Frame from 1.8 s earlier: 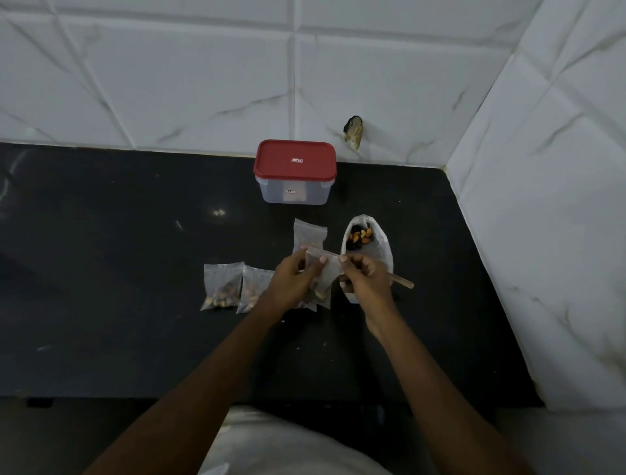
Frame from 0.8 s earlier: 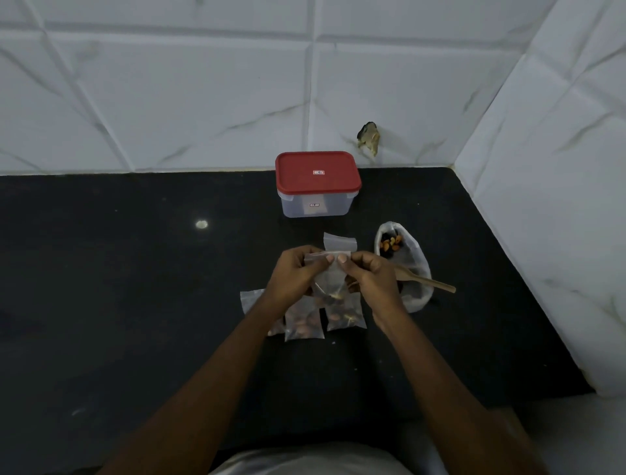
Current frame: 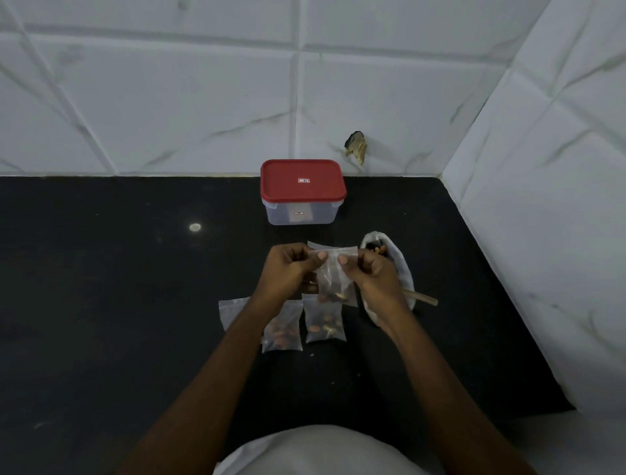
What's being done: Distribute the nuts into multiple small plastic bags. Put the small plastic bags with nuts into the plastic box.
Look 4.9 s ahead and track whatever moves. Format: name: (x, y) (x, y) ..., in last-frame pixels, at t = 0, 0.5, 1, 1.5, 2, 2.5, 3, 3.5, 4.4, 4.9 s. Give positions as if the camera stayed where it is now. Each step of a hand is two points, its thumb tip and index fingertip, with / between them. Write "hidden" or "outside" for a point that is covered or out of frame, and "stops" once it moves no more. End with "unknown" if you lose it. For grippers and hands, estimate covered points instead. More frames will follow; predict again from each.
small clear zip bag of nuts: (336, 276) (345, 279) (341, 272) (342, 278) (340, 281) (336, 281) (328, 280) (321, 285) (287, 271) (296, 281)
left hand: (324, 254)/(324, 262) (341, 258)/(340, 260) (344, 252)/(344, 249) (346, 263)/(337, 267) (330, 266)/(328, 269) (328, 261)/(328, 264) (323, 262)/(330, 268) (309, 263)/(316, 261) (277, 252)/(272, 251) (304, 237)/(305, 240)
right hand: (340, 253)/(336, 260) (348, 258)/(347, 264) (348, 249)/(351, 260) (353, 257)/(348, 263) (354, 261)/(351, 266) (351, 258)/(344, 262) (345, 265)/(340, 271) (341, 266)/(342, 271) (306, 249)/(300, 248) (370, 256)/(367, 255)

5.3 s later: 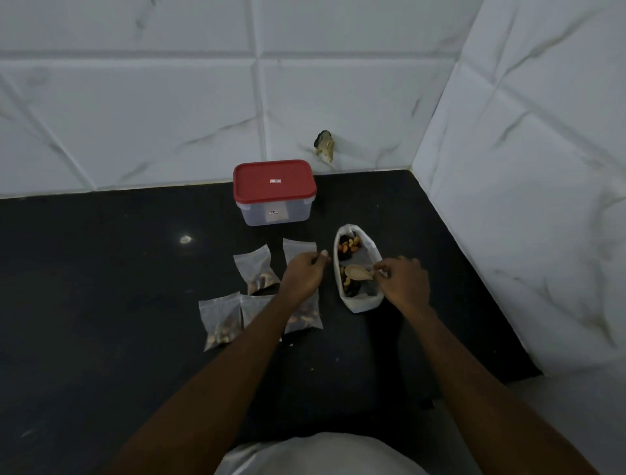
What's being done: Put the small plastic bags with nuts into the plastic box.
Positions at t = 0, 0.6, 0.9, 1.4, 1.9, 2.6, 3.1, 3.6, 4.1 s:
small wooden spoon: (372, 273) (377, 258) (356, 219) (334, 199) stops
large white plastic bag of nuts: (358, 268) (358, 268) (358, 268) (358, 268) (358, 268) (365, 275) (375, 281) (375, 282) (374, 286)
left hand: (325, 251)/(331, 263) (328, 254)/(332, 249) (317, 226)/(321, 222) (316, 219)/(319, 216) (321, 223)/(323, 220) (347, 246)/(350, 248) (357, 244)/(359, 250) (361, 241)/(362, 246) (364, 244)/(357, 245)
right hand: (377, 271)/(374, 266) (384, 261)/(378, 261) (359, 220)/(355, 219) (338, 197)/(338, 198) (342, 191)/(341, 200) (380, 244)/(375, 260) (382, 254)/(378, 252) (379, 244)/(375, 250) (373, 245)/(375, 249)

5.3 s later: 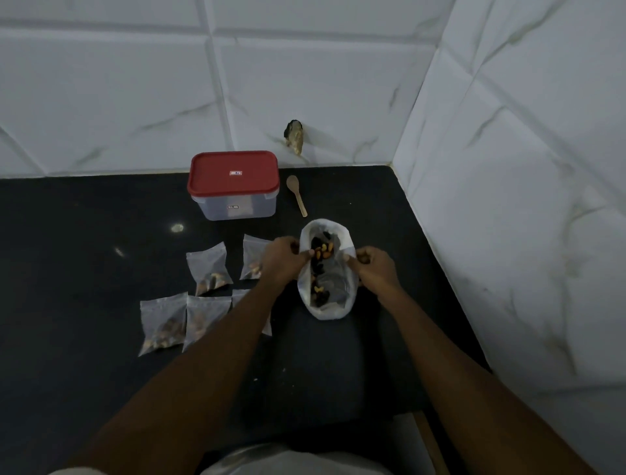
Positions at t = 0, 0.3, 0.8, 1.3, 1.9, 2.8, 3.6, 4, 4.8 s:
large white plastic bag of nuts: (328, 269) (327, 269) (324, 266) (324, 269) (327, 270) (326, 277) (333, 291) (331, 297) (333, 273)
left hand: (313, 251)/(307, 252) (311, 283)/(304, 286) (312, 276)/(309, 275) (321, 296)/(306, 278) (317, 292)/(303, 270) (306, 278)/(286, 256) (317, 239)/(319, 247) (310, 246)/(316, 247) (312, 237)/(313, 226)
right hand: (344, 254)/(350, 261) (348, 277)/(349, 287) (349, 291)/(341, 287) (345, 297)/(350, 295) (342, 296)/(353, 287) (339, 285)/(358, 271) (341, 236)/(333, 251) (341, 254)/(335, 257) (347, 245)/(353, 239)

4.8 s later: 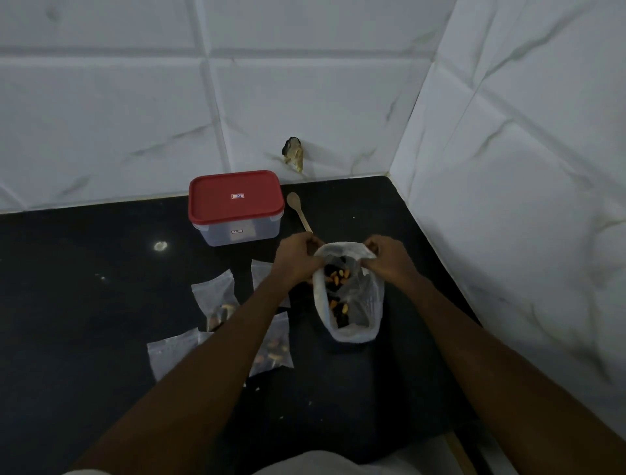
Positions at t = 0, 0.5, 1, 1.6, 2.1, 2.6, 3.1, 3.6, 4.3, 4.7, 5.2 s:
large white plastic bag of nuts: (348, 292) (351, 288) (349, 286) (340, 263) (347, 268) (345, 273) (343, 276) (337, 282) (345, 270) stops
left hand: (325, 257)/(324, 245) (331, 286)/(328, 279) (339, 308)/(334, 302) (336, 289)/(333, 276) (341, 293)/(319, 261) (328, 266)/(312, 252) (315, 224)/(322, 240) (330, 227)/(336, 242) (331, 223)/(325, 219) (331, 227)/(315, 212) (327, 253)/(322, 256)
right hand: (359, 261)/(364, 255) (366, 282)/(369, 286) (366, 301)/(363, 303) (359, 288)/(360, 283) (362, 289)/(376, 268) (369, 270)/(385, 262) (366, 231)/(362, 247) (363, 233)/(357, 248) (352, 238)/(358, 230) (353, 235)/(367, 229) (367, 252)/(368, 261)

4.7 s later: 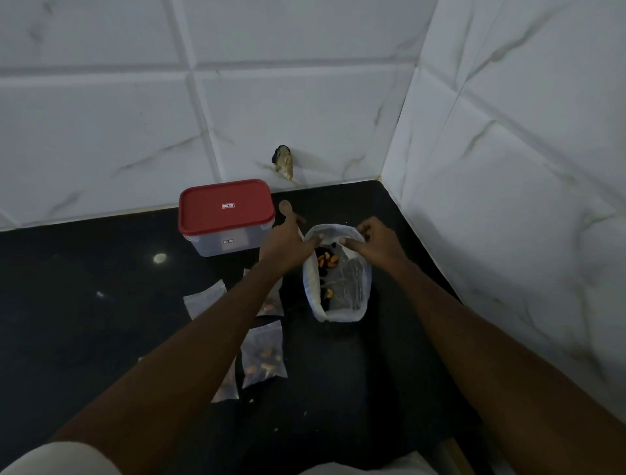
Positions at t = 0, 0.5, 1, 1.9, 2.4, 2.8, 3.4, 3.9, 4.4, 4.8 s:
large white plastic bag of nuts: (337, 273) (338, 273) (332, 274) (333, 273) (338, 279) (341, 290) (330, 283) (326, 276) (333, 285) (341, 286)
left hand: (321, 234)/(304, 219) (317, 260)/(312, 263) (320, 279)/(321, 281) (326, 271)/(319, 264) (331, 284)/(314, 279) (336, 294)/(317, 273) (333, 336)/(307, 307) (321, 316)/(306, 296) (293, 312)/(298, 288) (314, 268)/(316, 273)
right hand: (343, 241)/(357, 234) (357, 258)/(359, 266) (358, 284)/(351, 283) (362, 285)/(355, 277) (353, 299)/(361, 283) (354, 292)/(360, 286) (354, 278)/(377, 263) (341, 298)/(341, 284) (379, 255)/(381, 255) (362, 270)/(355, 265)

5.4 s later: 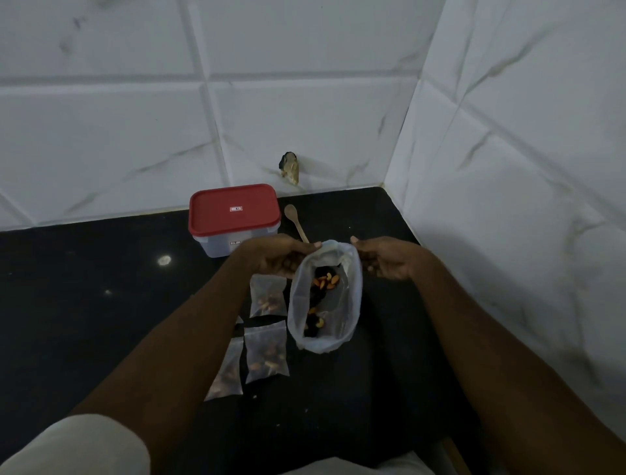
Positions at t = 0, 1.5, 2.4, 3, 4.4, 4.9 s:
large white plastic bag of nuts: (325, 296) (333, 280) (336, 282) (330, 286) (335, 298) (337, 286)
left hand: (320, 249)/(316, 262) (311, 256)/(308, 248) (318, 307)/(314, 305) (316, 296)/(303, 285) (317, 260)/(315, 263) (323, 240)/(315, 228)
right hand: (349, 243)/(345, 255) (358, 256)/(361, 260) (351, 306)/(347, 304) (350, 305)/(355, 298) (342, 246)/(341, 259) (344, 246)/(352, 236)

